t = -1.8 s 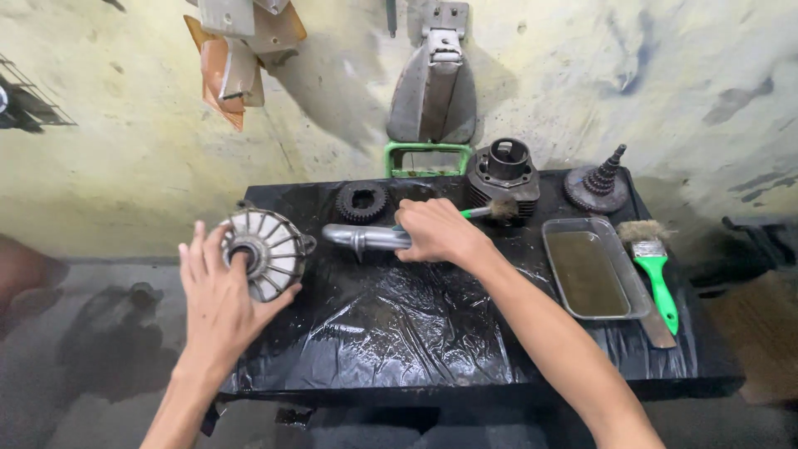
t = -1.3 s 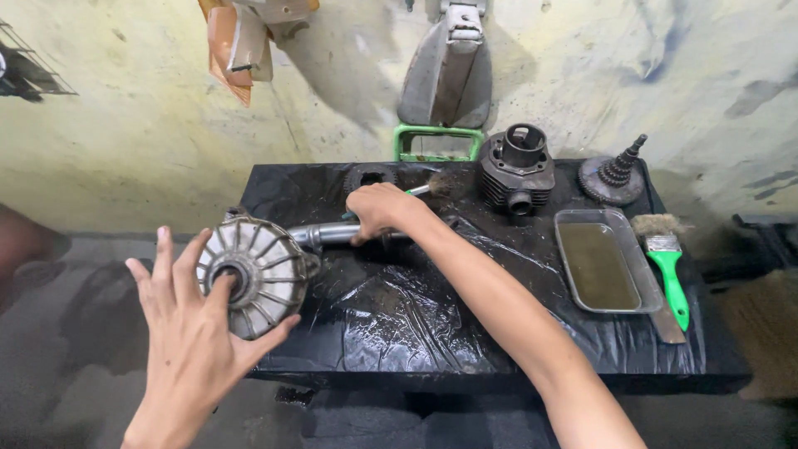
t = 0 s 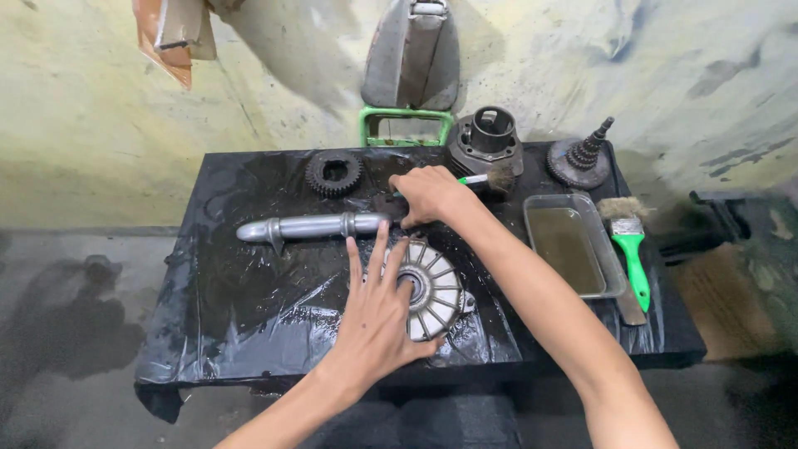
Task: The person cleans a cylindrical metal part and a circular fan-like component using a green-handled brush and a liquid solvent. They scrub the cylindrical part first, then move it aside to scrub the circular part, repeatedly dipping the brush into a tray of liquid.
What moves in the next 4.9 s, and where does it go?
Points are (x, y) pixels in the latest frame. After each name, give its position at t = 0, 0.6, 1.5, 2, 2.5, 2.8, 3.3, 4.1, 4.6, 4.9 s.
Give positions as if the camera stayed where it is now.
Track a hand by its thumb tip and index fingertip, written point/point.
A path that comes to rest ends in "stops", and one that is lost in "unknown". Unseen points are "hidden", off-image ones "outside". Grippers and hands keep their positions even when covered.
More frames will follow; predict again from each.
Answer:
silver cylindrical metal part: (313, 227) (313, 227) (313, 226) (287, 224) stops
green-handled brush with dark wet bristles: (461, 182) (500, 200) (562, 311) (519, 295) (482, 276) (485, 275) (503, 279) (491, 311) (460, 308) (449, 311)
dark semicircular metal plate: (391, 205) (422, 207) stops
left hand: (441, 342)/(403, 291) (444, 347)/(401, 295) (303, 243)/(298, 215) (333, 289)/(328, 256) (328, 261)/(333, 248) (361, 196)/(354, 197) (369, 197)/(360, 203) (363, 199)/(361, 199) stops
right hand: (404, 226)/(398, 191) (433, 233)/(432, 193) (465, 321)/(464, 276) (532, 315)/(513, 291) (525, 274)/(511, 276) (527, 273)/(514, 278) (544, 273)/(532, 279) (534, 302)/(517, 309) (498, 300)/(485, 310) (490, 303)/(476, 312)

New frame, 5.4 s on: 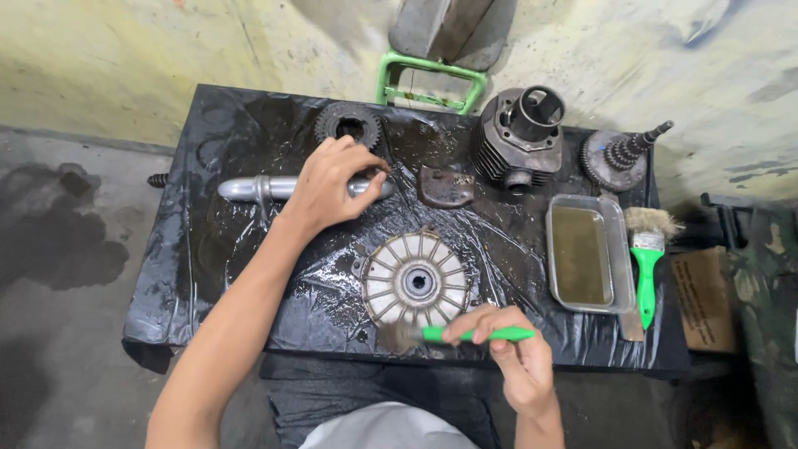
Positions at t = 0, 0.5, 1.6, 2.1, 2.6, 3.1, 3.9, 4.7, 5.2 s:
green-handled brush with dark wet bristles: (453, 334) (447, 331) (438, 305) (426, 310) (401, 296) (443, 269) (414, 253) (436, 200) (480, 191)
left hand: (382, 176)/(382, 172) (386, 174)/(387, 165) (383, 169)/(390, 165) (383, 169)/(390, 163) (382, 168)/(388, 163) (384, 168)/(389, 158) (384, 166)/(389, 154) stops
right hand: (498, 341)/(479, 343) (492, 340)/(474, 340) (477, 329)/(457, 321) (452, 327)/(433, 323) (429, 309)/(414, 310) (480, 274)/(457, 276) (438, 254)/(423, 258) (451, 179)/(438, 187) (501, 159)/(495, 154)

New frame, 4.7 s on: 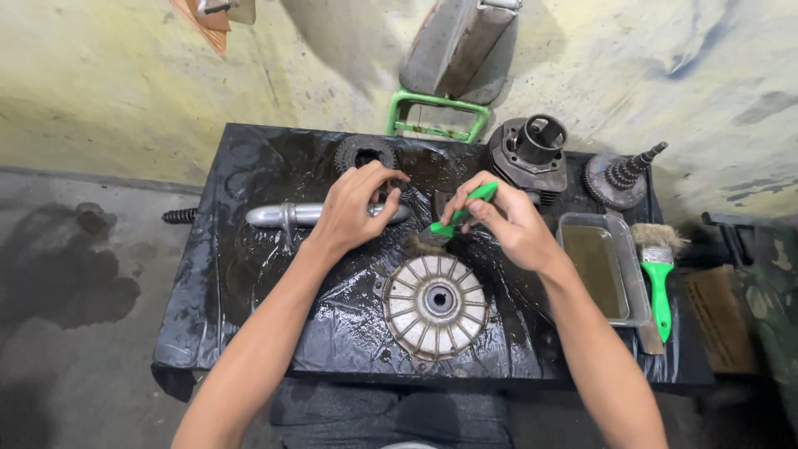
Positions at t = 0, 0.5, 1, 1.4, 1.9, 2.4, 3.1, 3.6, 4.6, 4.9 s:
green-handled brush with dark wet bristles: (454, 218) (493, 210) (521, 215) (490, 230) (493, 231) (500, 224) (497, 227) (495, 240) (513, 242) (506, 247)
left hand: (401, 190)/(405, 177) (405, 190)/(409, 178) (404, 191)/(410, 180) (404, 194)/(410, 183) (404, 196)/(407, 185) (406, 200)/(409, 190) (409, 202)/(413, 189) (408, 201)/(412, 189) (412, 205)/(417, 190) (412, 207)/(417, 192)
right hand: (468, 198)/(455, 207) (511, 180)/(505, 176) (556, 173)/(547, 162) (512, 187)/(497, 189) (510, 199)/(492, 206) (521, 189)/(509, 187) (509, 193)/(499, 193) (505, 198)/(494, 199) (508, 197)/(499, 202) (503, 203)/(494, 208)

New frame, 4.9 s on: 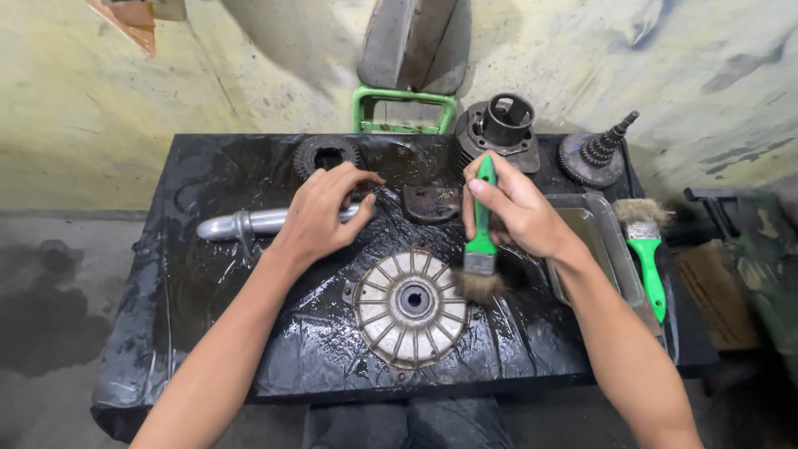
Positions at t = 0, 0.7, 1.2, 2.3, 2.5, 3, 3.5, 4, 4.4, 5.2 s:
green-handled brush with dark wet bristles: (481, 229) (474, 248) (471, 252) (455, 276) (460, 286) (456, 293) (439, 282) (435, 278) (428, 298) (429, 281)
right hand: (472, 182)/(464, 189) (454, 206)/(444, 213) (454, 208)/(441, 210) (440, 231)/(425, 232) (432, 248)/(424, 253) (428, 253)/(417, 260) (432, 234)/(416, 234) (433, 238)/(417, 233) (417, 253)/(400, 250) (433, 236)/(417, 228)

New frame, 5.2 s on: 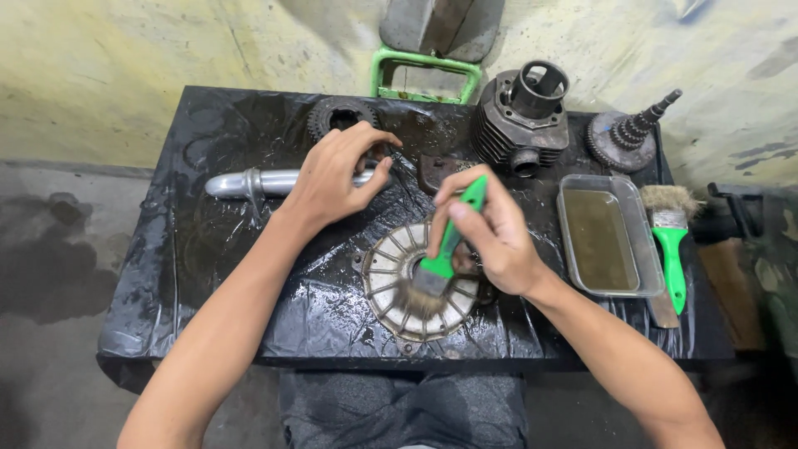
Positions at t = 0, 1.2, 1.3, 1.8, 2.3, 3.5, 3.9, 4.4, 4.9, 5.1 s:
green-handled brush with dark wet bristles: (445, 252) (424, 259) (442, 237) (417, 252) (431, 235) (434, 227) (444, 232) (416, 235) (426, 244) (428, 242)
right hand: (454, 204)/(437, 195) (430, 227)/(415, 186) (456, 200)/(449, 168) (428, 224)/(443, 207) (447, 219)/(457, 211) (451, 208)/(463, 203) (452, 213)/(474, 213) (420, 242)/(432, 236) (435, 266)/(417, 252) (424, 258)/(420, 248)

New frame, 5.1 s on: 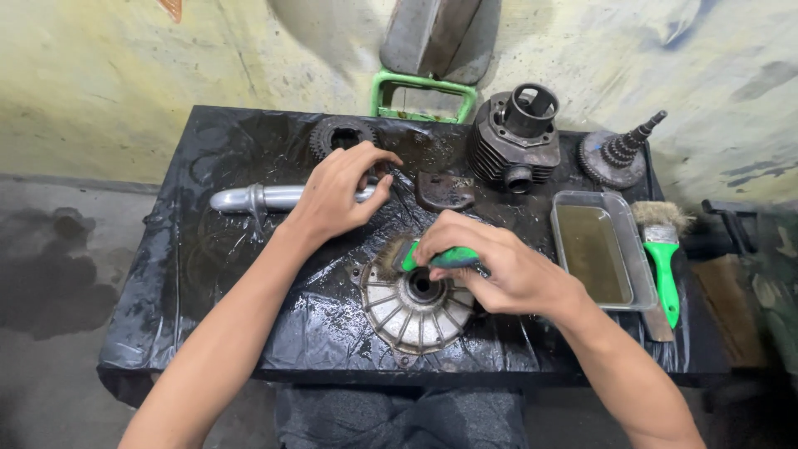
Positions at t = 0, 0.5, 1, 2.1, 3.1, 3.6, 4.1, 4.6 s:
green-handled brush with dark wet bristles: (425, 256) (434, 261) (458, 225) (483, 196) (484, 213) (534, 248) (541, 275) (545, 283)
right hand: (421, 271)/(417, 262) (433, 270)/(424, 256) (469, 217)/(462, 216) (501, 165)/(500, 160) (492, 180)/(490, 177) (561, 223)/(564, 219) (576, 257)/(585, 245) (582, 264)/(589, 252)

